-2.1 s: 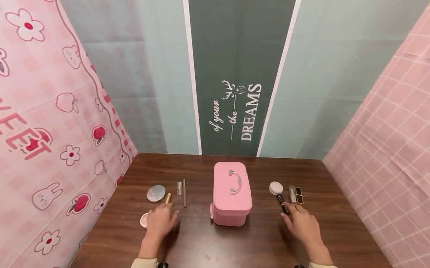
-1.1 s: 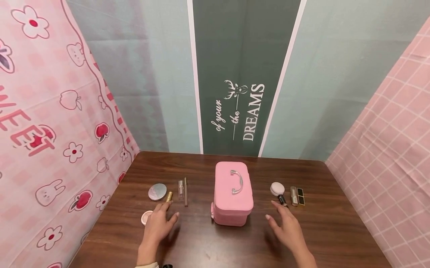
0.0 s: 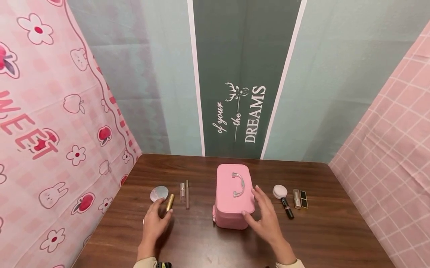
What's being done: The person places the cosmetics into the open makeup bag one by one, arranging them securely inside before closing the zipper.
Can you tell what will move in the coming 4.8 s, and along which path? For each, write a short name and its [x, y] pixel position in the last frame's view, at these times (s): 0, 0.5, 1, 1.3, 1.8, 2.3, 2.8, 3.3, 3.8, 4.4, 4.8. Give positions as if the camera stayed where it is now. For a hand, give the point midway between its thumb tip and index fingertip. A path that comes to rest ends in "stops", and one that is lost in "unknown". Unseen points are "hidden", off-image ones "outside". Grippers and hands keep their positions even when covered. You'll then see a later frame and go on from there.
left hand: [170, 207] [166, 204] [161, 198] stops
right hand: [253, 204] [241, 204] [236, 201] [233, 203] [232, 206] [232, 206] [232, 207] [234, 207] [239, 206] [245, 204] [250, 201]

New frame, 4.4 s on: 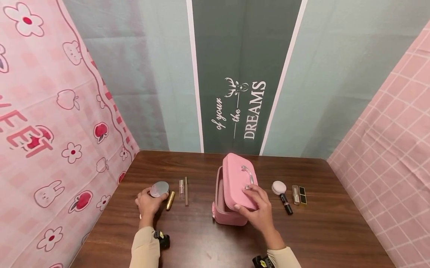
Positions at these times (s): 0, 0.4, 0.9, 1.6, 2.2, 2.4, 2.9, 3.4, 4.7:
pink makeup case with silver handle: [236, 191] [236, 191] [237, 191] [239, 191] [245, 193] stops
round powder jar with silver lid: [159, 189] [159, 188] [162, 185] [168, 183] [177, 183] [180, 183] [185, 180] [195, 180] [215, 177]
left hand: [161, 195] [161, 194] [163, 190] [169, 188] [178, 187] [181, 187] [187, 182] [198, 182] [218, 180]
right hand: [245, 202] [250, 199] [259, 197] [267, 196] [282, 193] [285, 194] [286, 195] [286, 195] [285, 200]

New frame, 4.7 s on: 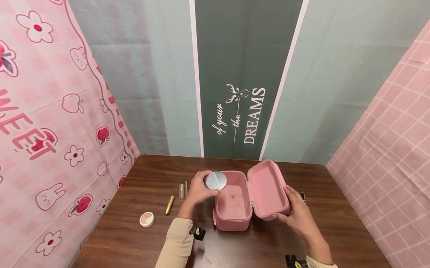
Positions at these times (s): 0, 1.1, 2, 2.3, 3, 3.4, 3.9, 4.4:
round powder jar with silver lid: [216, 181] [229, 181] [236, 184] [238, 186] [235, 194] stops
left hand: [219, 184] [233, 183] [240, 186] [242, 187] [243, 188] [242, 195] [242, 198] [236, 199]

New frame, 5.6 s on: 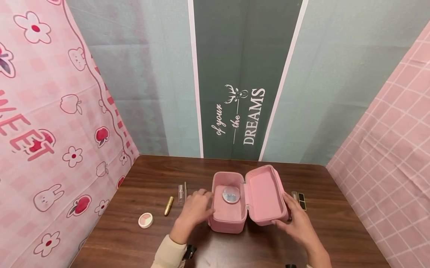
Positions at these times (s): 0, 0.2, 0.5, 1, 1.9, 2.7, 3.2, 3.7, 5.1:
small round white concealer pot: [145, 220] [145, 220] [145, 220] [145, 220] [145, 220] [145, 220] [145, 220] [146, 220] [152, 215]
left hand: [217, 204] [213, 205] [209, 206] [197, 208] [180, 212] [162, 214] [152, 218] [148, 223] [156, 218]

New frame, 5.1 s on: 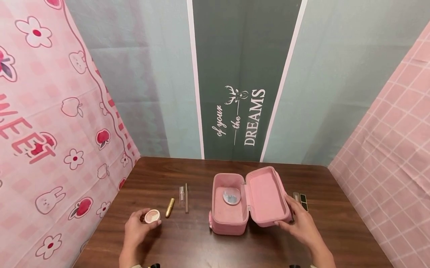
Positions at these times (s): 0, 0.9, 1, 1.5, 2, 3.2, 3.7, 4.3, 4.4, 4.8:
small round white concealer pot: [153, 217] [175, 209] [178, 208] [189, 202] [198, 199] [217, 194] [222, 194] [227, 190] [228, 191] [232, 193]
left hand: [157, 219] [180, 212] [183, 211] [195, 207] [203, 203] [221, 198] [225, 199] [230, 196] [231, 195] [236, 197]

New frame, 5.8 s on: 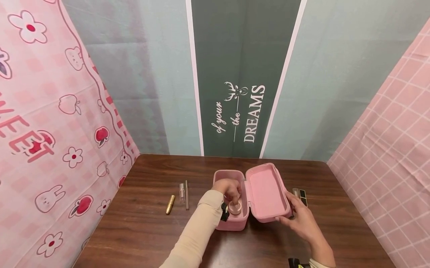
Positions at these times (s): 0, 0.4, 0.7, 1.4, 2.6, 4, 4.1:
left hand: [241, 204] [243, 202] [244, 194] [241, 197] [217, 200] [196, 205] [195, 204]

